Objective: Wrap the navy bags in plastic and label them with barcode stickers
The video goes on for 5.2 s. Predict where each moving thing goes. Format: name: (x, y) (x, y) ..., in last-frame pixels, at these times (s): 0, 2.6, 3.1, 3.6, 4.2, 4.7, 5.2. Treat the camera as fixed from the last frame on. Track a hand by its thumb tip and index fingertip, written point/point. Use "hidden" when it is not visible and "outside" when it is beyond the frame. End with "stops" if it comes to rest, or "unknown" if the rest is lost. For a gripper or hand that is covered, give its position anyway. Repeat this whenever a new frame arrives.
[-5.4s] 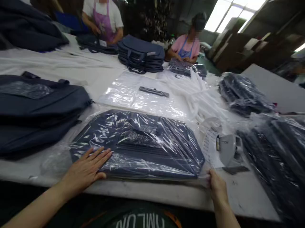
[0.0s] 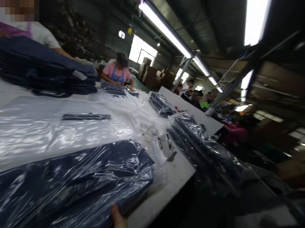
navy bag in clear plastic wrap: (76, 187) (145, 145) stops
barcode sticker sheet: (154, 144) (157, 143) (161, 137) (161, 142) (166, 143) stops
right hand: (117, 203)/(111, 202) (154, 149)/(160, 140) (152, 150)/(150, 149) unknown

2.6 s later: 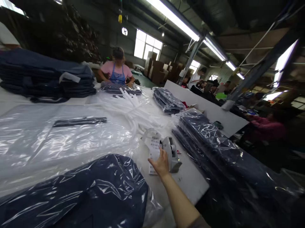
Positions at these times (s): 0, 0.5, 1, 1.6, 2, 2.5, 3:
barcode sticker sheet: (154, 151) (157, 146) (159, 151) (163, 156) (163, 157) (162, 156) (145, 154)
right hand: (152, 158)/(159, 147) (147, 162)/(144, 160) unknown

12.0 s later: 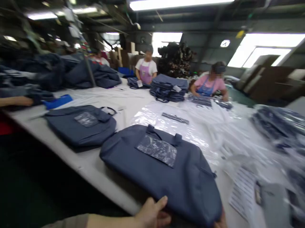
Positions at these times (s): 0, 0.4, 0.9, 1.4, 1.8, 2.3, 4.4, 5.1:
navy duffel bag: (162, 168) (150, 159) (167, 162) (167, 161) (164, 162) (163, 162) (159, 182) (151, 190)
left hand: (167, 198)/(167, 206) (201, 215)/(212, 209) (202, 203)/(201, 200) (203, 208)/(209, 207) (195, 217)/outside (189, 215)/(205, 225) (102, 165)/(106, 158) (118, 221)/(138, 212)
right hand: (200, 205)/(202, 191) (207, 214)/(209, 209) (219, 202)/(205, 202) (211, 197)/(199, 196) (230, 213)/(228, 227) unknown

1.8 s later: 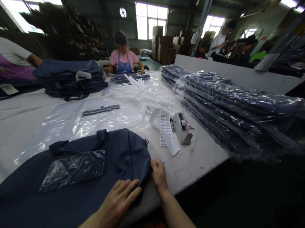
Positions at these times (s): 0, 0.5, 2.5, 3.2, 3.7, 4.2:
navy duffel bag: (76, 177) (76, 178) (102, 190) (96, 207) (89, 186) (102, 175)
left hand: (127, 192)/(140, 187) (127, 192)/(138, 187) outside outside (78, 168)/(85, 168) (92, 162)/(94, 154)

